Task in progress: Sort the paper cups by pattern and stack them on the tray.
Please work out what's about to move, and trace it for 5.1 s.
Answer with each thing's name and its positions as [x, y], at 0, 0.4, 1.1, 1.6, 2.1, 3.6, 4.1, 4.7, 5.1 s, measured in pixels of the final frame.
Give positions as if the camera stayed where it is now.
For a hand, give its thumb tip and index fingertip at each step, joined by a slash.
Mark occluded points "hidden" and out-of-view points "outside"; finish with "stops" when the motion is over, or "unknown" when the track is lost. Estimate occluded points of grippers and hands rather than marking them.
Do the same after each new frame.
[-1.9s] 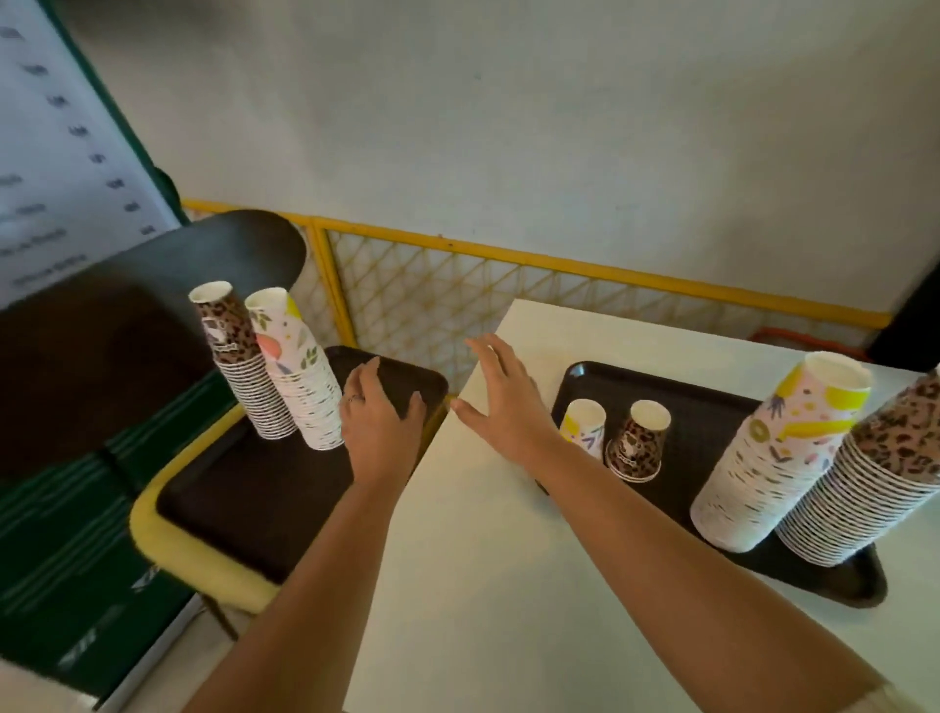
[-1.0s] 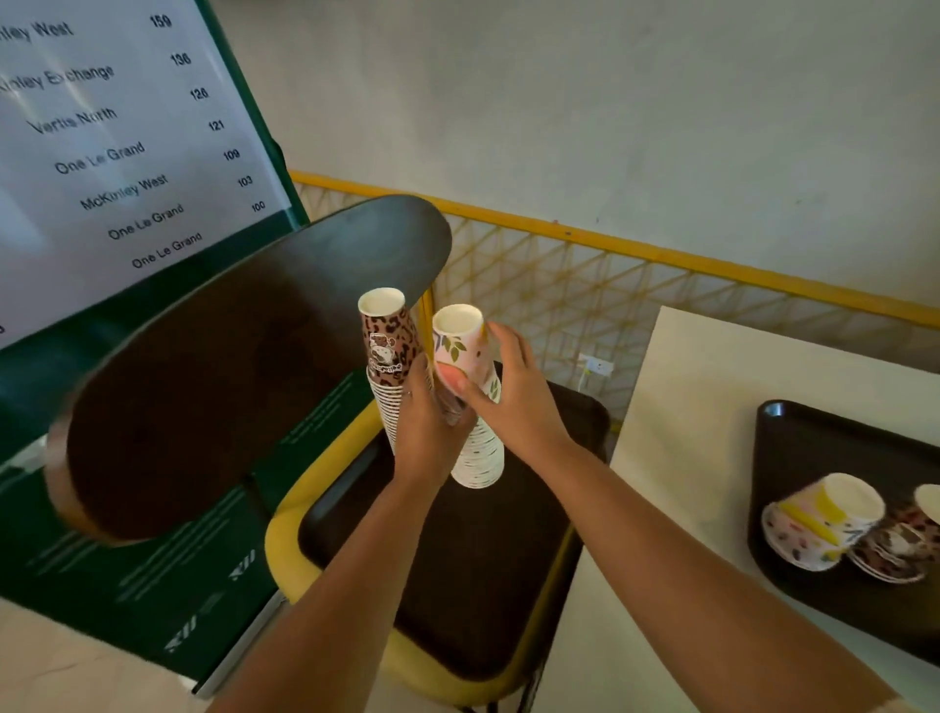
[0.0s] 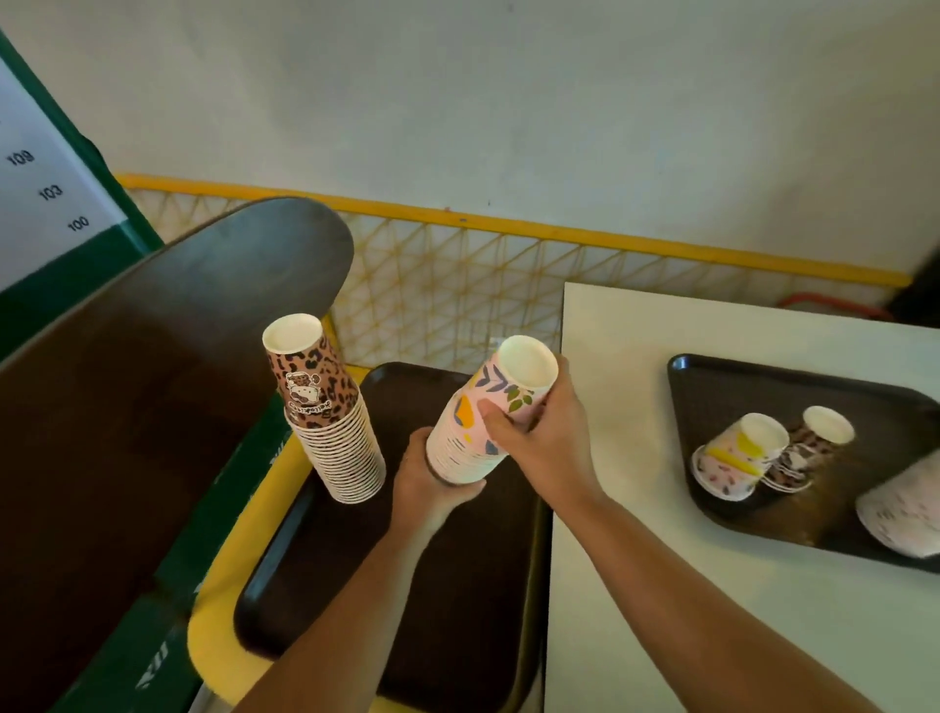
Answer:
stack of pink fruit-print cups: [488, 413] [616, 422] [835, 467] [863, 471] [776, 486] [712, 430] [786, 460] [748, 448] [732, 441]
few pink fruit-print cups: hidden hidden hidden hidden [920, 380] [786, 436] [787, 443] [787, 453] hidden
few pink fruit-print cups: hidden hidden hidden hidden hidden hidden [816, 408] outside [812, 414]
left hand: [484, 488]/[444, 433] [612, 529]/[568, 447] [809, 574]/[729, 490] [832, 572]/[751, 489] [796, 551]/[719, 473] [745, 516]/[670, 448] [757, 533]/[706, 459] [772, 528]/[705, 460] [756, 526]/[696, 461]
right hand: [476, 407]/[516, 358] [596, 396]/[648, 335] [842, 428]/[858, 373] [878, 420]/[871, 367] [877, 372]/[873, 335] [753, 434]/[784, 398] [787, 417]/[811, 370] outside/[924, 311] [787, 409]/[816, 377]

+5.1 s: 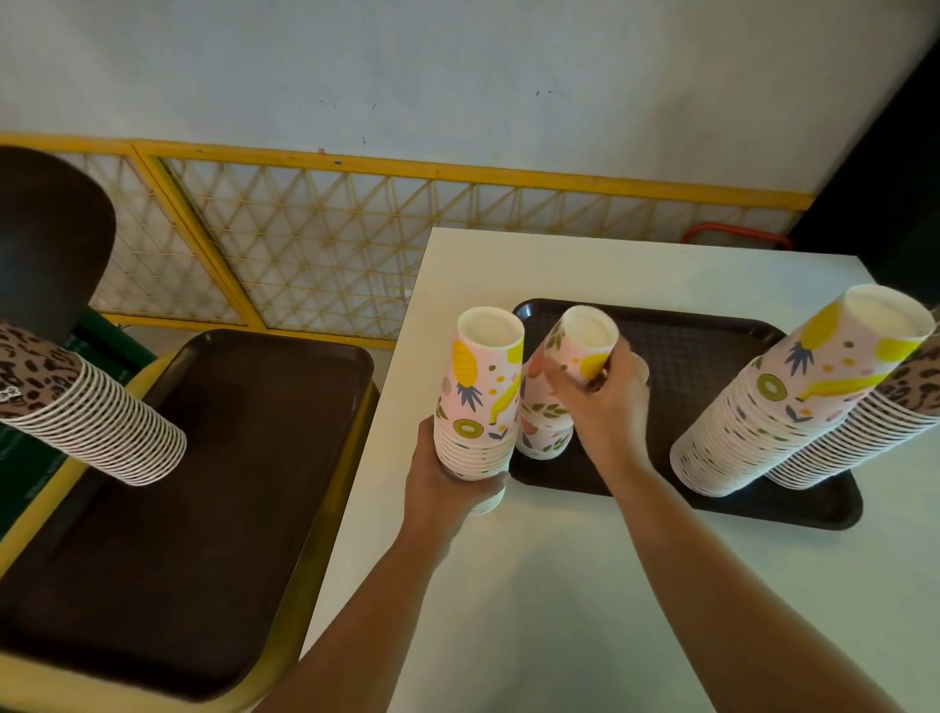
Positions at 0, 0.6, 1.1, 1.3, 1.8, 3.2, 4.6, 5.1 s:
stack of pink fruit-print cups: [480, 400] [501, 414] [494, 421] [482, 409] [492, 395] [486, 419] [497, 432] [490, 415]
few pink fruit-print cups: [567, 365] [560, 390] [555, 411] [555, 411] hidden hidden hidden hidden
few pink fruit-print cups: hidden [513, 376] [589, 304] [616, 303] [558, 398] hidden hidden hidden
few pink fruit-print cups: hidden hidden hidden hidden hidden hidden [586, 338] [583, 387]
left hand: [515, 485]/[465, 421] [531, 494]/[485, 425] [526, 491]/[477, 424] [515, 483]/[464, 419] [525, 470]/[475, 407] [520, 480]/[471, 420] [533, 487]/[484, 424] [527, 474]/[478, 414]
right hand: [544, 360]/[585, 322] [500, 376]/[529, 318] [617, 279]/[635, 253] [622, 287]/[664, 259] [557, 351]/[595, 309] [603, 316]/[639, 294] [578, 309]/[619, 267] [549, 356]/[610, 297]

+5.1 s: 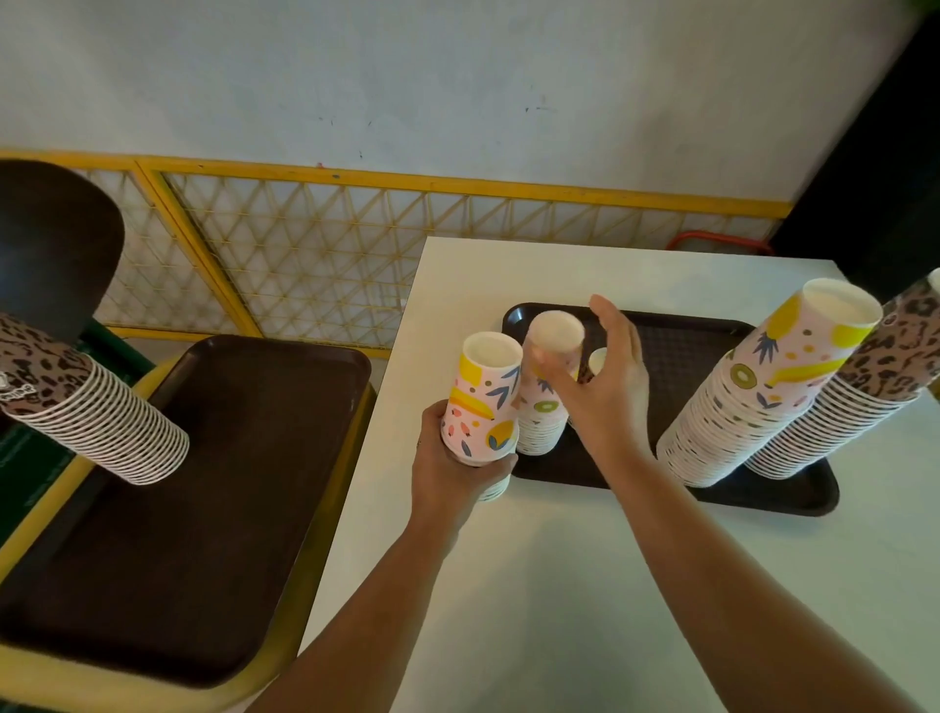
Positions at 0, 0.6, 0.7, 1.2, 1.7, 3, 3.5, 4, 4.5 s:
stack of pink fruit-print cups: [482, 407] [507, 414] [500, 449] [488, 416] [499, 406] [495, 419] [506, 405] [522, 459] [508, 409]
few pink fruit-print cups: hidden hidden [520, 385] [590, 270] [556, 369] [556, 369] hidden hidden hidden
few pink fruit-print cups: hidden hidden hidden hidden hidden [595, 276] [568, 330] stops
few pink fruit-print cups: hidden hidden hidden hidden hidden hidden hidden [531, 385] [605, 249]
left hand: [518, 463]/[470, 407] [539, 477]/[490, 415] [536, 477]/[488, 417] [523, 468]/[472, 415] [534, 463]/[486, 407] [528, 472]/[481, 416] [541, 459]/[491, 403] [554, 481]/[506, 413] [539, 466]/[486, 403]
right hand: [535, 349]/[592, 294] [494, 391]/[527, 338] [503, 377]/[535, 326] [570, 264]/[613, 228] [517, 365]/[571, 306] [587, 274]/[634, 234] [534, 364]/[576, 311] [523, 380]/[554, 333] [593, 242]/[647, 199]

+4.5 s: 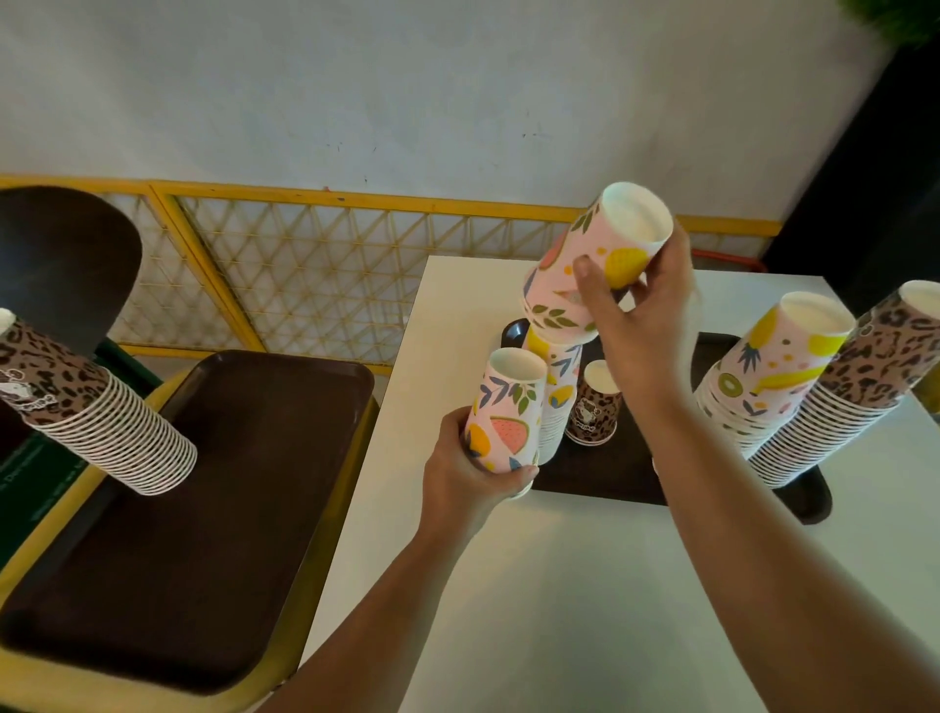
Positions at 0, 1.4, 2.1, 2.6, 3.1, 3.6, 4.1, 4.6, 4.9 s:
stack of pink fruit-print cups: [505, 418] [501, 415] [494, 405] [551, 344] [575, 295] [555, 324] [541, 334] stops
few pink fruit-print cups: [593, 265] [554, 372] hidden hidden hidden hidden hidden hidden hidden
few pink fruit-print cups: hidden [594, 253] [554, 335] [554, 335] [554, 335] hidden hidden hidden hidden
left hand: [535, 473]/[484, 412] [537, 477]/[487, 417] [537, 466]/[483, 406] [566, 435]/[496, 338] [496, 310]/[506, 299] [519, 330]/[543, 331] [390, 364]/[391, 360] [150, 417]/[80, 419] [97, 426]/outside
right hand: [581, 258]/[631, 219] [584, 246]/[640, 211] [530, 333]/[584, 278] [519, 351]/[567, 306] [542, 293]/[599, 251] [516, 341]/[567, 292] [486, 303]/[540, 241] [254, 394]/[263, 333] [125, 404]/[138, 344]

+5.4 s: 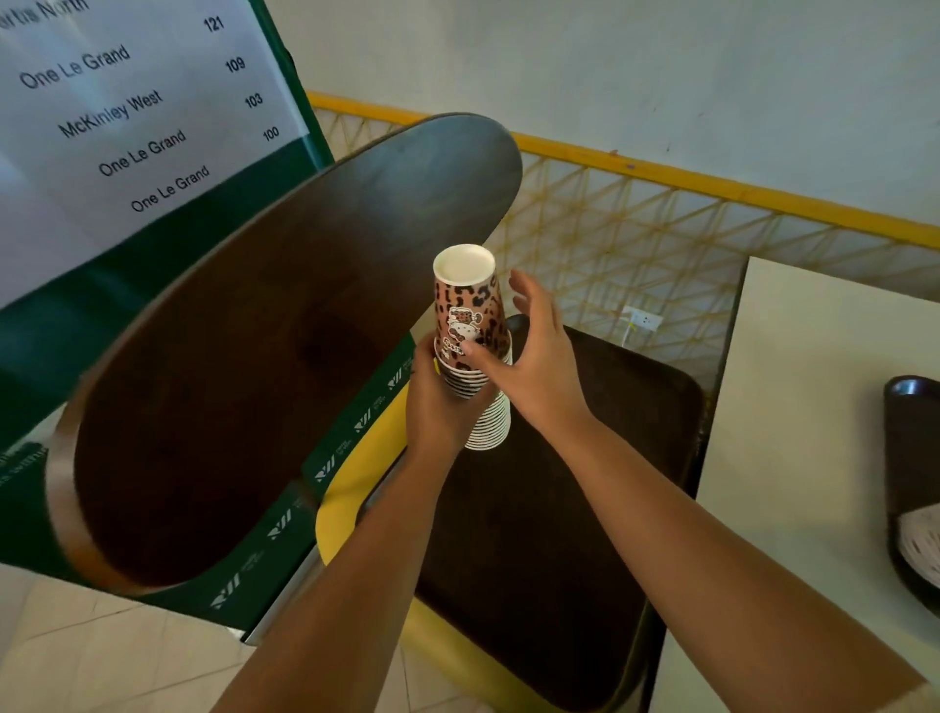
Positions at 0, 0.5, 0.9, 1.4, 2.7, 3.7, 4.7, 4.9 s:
stack of leopard-print cups: [472, 348] [529, 348] [553, 356] [672, 407] outside outside outside outside
left hand: [501, 377]/[445, 326] [535, 426]/[468, 351] [544, 434]/[499, 367] [653, 521]/[618, 433] outside outside outside outside
right hand: [462, 341]/[515, 268] [498, 343]/[557, 296] [526, 356]/[588, 307] [649, 416]/[734, 341] outside outside unknown

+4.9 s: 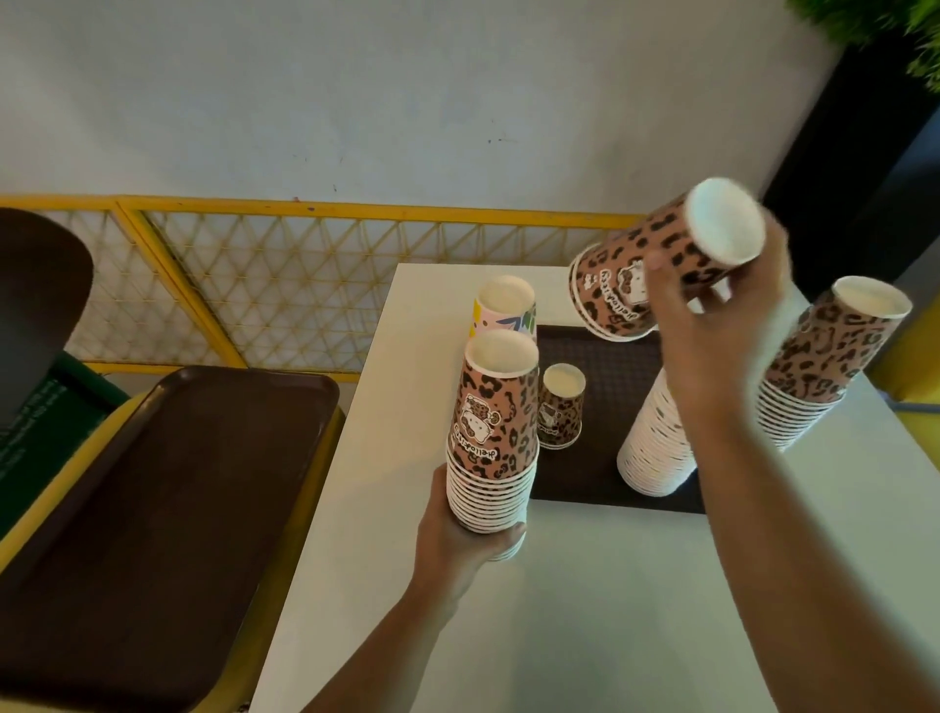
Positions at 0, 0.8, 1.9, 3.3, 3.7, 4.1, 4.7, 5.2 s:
stack of leopard-print cups: [492, 441] [493, 450] [509, 472] [514, 506] [507, 466] [510, 461] [515, 509] [511, 473]
few leopard-print cups: [661, 260] [571, 423] [574, 444] hidden hidden hidden hidden hidden
few leopard-print cups: hidden hidden [633, 325] hidden [576, 419] hidden hidden hidden
few leopard-print cups: hidden hidden hidden [555, 412] [636, 320] [592, 408] stops
few leopard-print cups: hidden hidden hidden hidden hidden hidden [538, 434] [640, 298]
left hand: [530, 535]/[476, 464] [525, 541]/[474, 470] [541, 550]/[492, 476] [552, 549]/[502, 474] [542, 543]/[490, 472] [547, 538]/[496, 463] [555, 548]/[509, 470] [551, 544]/[498, 472]
right hand: [662, 242]/[730, 205] [549, 427]/[591, 383] [659, 293]/[662, 284] [545, 398]/[566, 340] [631, 302]/[675, 272] [579, 374]/[623, 334] [524, 438]/[562, 373] [633, 294]/[686, 259]

